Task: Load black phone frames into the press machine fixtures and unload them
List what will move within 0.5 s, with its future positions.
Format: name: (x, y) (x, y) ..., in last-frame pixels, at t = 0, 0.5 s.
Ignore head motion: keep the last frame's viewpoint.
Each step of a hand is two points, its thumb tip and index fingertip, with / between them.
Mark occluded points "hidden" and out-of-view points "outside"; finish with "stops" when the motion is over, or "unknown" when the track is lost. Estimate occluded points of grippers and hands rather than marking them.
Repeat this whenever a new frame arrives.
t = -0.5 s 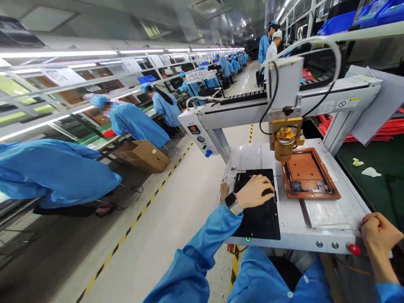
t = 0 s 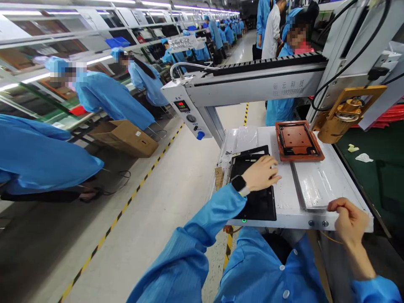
black rectangular phone frame: (252, 183) (220, 176)
left hand: (280, 178)/(271, 177) (230, 161)/(219, 183)
right hand: (336, 208)/(329, 209) (250, 213)/(250, 208)

